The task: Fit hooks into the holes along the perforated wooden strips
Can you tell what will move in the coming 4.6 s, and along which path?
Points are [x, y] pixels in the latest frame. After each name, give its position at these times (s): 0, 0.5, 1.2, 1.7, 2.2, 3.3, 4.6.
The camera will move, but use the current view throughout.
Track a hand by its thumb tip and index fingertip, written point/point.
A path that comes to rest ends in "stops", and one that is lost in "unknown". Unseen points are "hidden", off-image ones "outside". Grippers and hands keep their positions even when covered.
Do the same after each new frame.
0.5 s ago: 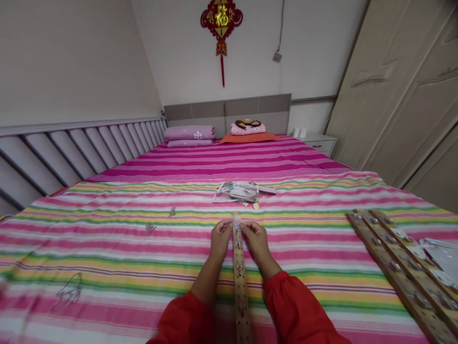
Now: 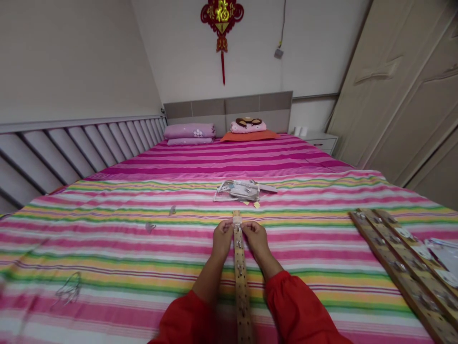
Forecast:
small clear hook: [150, 226] [150, 226] [150, 226] [150, 226] [149, 228] [215, 223] [239, 212]
left hand: [236, 223]/[235, 222] [236, 225]/[233, 218] [233, 226]/[235, 220] [196, 233]/[195, 229] [151, 227]/[145, 231] [214, 223]/[210, 224] [237, 210]/[235, 211]
right hand: [241, 224]/[242, 226] [240, 224]/[242, 227] [242, 227]/[237, 220] [246, 225]/[245, 222] [246, 225]/[244, 225] [246, 223]/[243, 224] [242, 213]/[242, 214]

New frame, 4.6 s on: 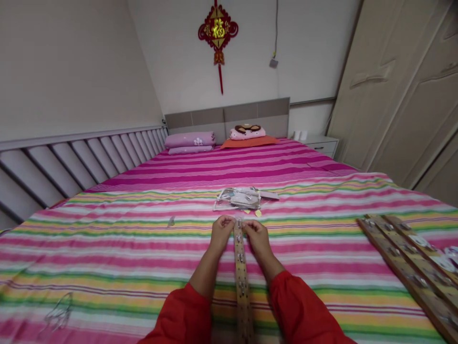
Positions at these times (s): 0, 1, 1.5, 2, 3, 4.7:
perforated wooden strip: [241, 275] [241, 275] [241, 275] [241, 275] [241, 275] [393, 343]
left hand: [237, 220]/[235, 220] [236, 224]/[233, 223] [236, 226]/[236, 223] [233, 223]/[230, 219] [223, 279]/[220, 270] [217, 312]/[216, 296]
right hand: [242, 223]/[243, 224] [242, 225]/[242, 223] [241, 226]/[243, 223] [242, 225]/[244, 224] [284, 332]/[284, 319] outside

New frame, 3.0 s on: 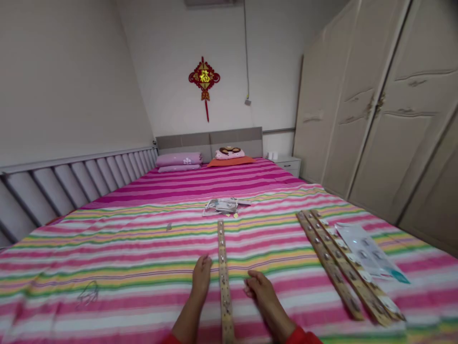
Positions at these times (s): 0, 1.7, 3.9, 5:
perforated wooden strip: [223, 270] [295, 267] [318, 276] [313, 267]
left hand: [211, 258]/[209, 256] [208, 272]/[207, 269] outside/[213, 303] outside/[207, 299]
right hand: [247, 276]/[249, 273] outside/[322, 330] unknown

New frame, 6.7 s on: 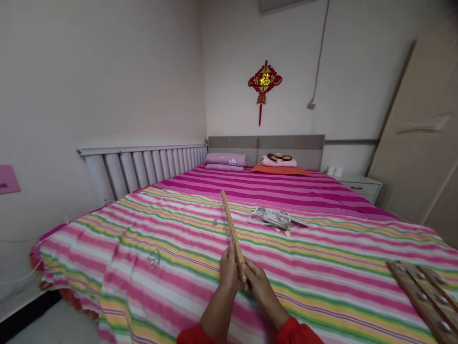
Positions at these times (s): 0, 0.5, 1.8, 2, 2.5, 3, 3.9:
perforated wooden strip: [233, 234] [230, 238] hidden hidden [256, 274] [245, 271] hidden
perforated wooden strip: [420, 308] [420, 308] [420, 308] [420, 308] [420, 308] [420, 308] outside

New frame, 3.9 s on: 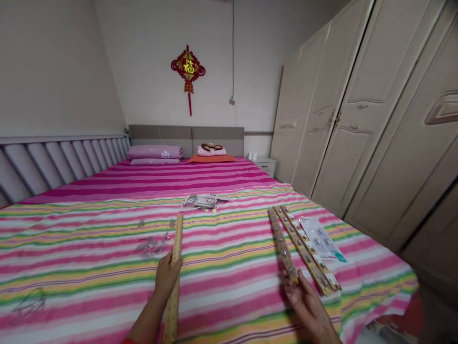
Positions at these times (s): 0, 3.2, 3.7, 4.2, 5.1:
perforated wooden strip: [281, 245] [159, 241] [175, 254] [189, 265] [187, 265]
right hand: [291, 271]/[290, 269] [173, 271]/[170, 267] unknown

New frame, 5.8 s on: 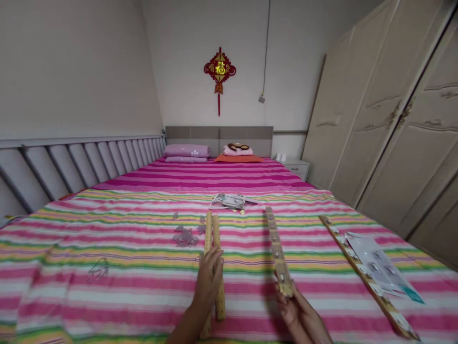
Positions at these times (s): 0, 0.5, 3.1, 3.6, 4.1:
perforated wooden strip: [276, 248] [197, 222] hidden [225, 263] [223, 262]
left hand: [222, 259]/[224, 251] [198, 232]/[206, 239] [176, 217]/[175, 214] [236, 278]/[231, 257] [226, 286]/[233, 267]
right hand: [286, 286]/[283, 283] [202, 249]/[202, 257] unknown

